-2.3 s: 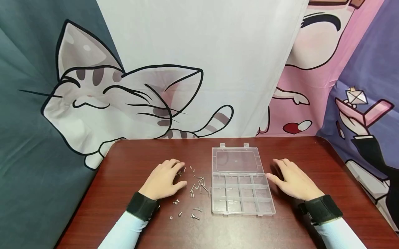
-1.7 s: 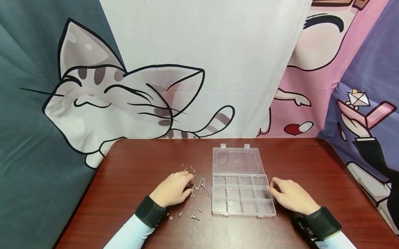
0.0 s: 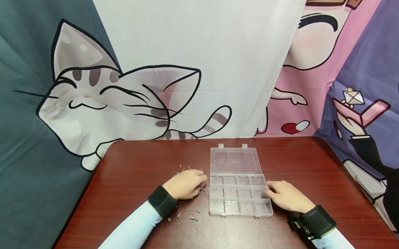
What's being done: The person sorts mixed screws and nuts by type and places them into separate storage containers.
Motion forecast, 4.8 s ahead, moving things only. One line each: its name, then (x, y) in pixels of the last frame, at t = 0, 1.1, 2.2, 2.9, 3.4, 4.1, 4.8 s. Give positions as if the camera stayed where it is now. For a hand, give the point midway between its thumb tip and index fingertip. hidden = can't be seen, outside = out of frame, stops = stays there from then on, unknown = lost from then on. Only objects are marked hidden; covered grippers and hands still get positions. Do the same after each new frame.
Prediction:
long silver bolt: (203, 190) hidden (217, 179) stops
left hand: (195, 186) (202, 177) (210, 176) (183, 192) (182, 207) (185, 219) (191, 217)

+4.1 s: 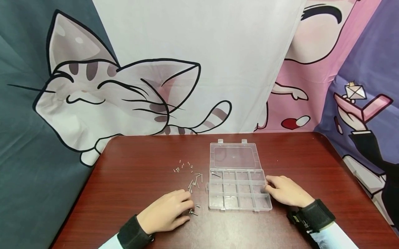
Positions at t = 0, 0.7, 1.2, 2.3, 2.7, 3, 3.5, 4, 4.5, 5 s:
thick silver bolt: (193, 212) (197, 208) (200, 205) hidden hidden (215, 174) stops
left hand: (184, 215) (191, 212) (193, 199) (209, 175) (215, 175) (218, 175) (195, 169) (177, 172) (170, 172) (169, 172)

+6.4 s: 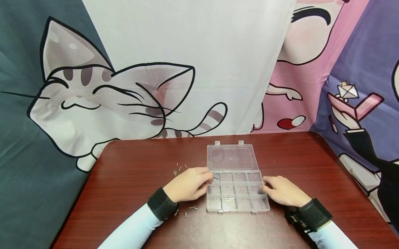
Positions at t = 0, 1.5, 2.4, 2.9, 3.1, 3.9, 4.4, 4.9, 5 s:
left hand: (201, 184) (193, 172) (175, 164) (172, 165) (171, 165) (183, 166) (202, 179) (211, 187) (217, 189)

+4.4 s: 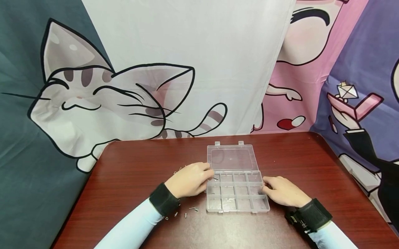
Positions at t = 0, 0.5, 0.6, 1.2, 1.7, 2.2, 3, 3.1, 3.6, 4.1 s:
left hand: (202, 179) (211, 188) (217, 189) (206, 184) (182, 174) (172, 173) (167, 173) (166, 174) (164, 172) (172, 172)

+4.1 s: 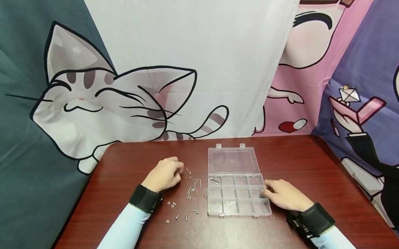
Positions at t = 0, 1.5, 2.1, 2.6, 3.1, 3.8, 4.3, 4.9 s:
left hand: (173, 174) (211, 190) (208, 186) (185, 178) (174, 177) (176, 174) stops

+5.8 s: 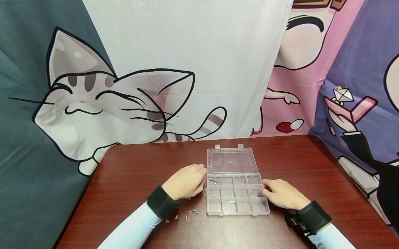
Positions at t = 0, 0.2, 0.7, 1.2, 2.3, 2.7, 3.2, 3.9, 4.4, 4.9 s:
left hand: (197, 179) (203, 182) (212, 188) (217, 191) (173, 178) (171, 179) (169, 178) (174, 175) (195, 182) (211, 189)

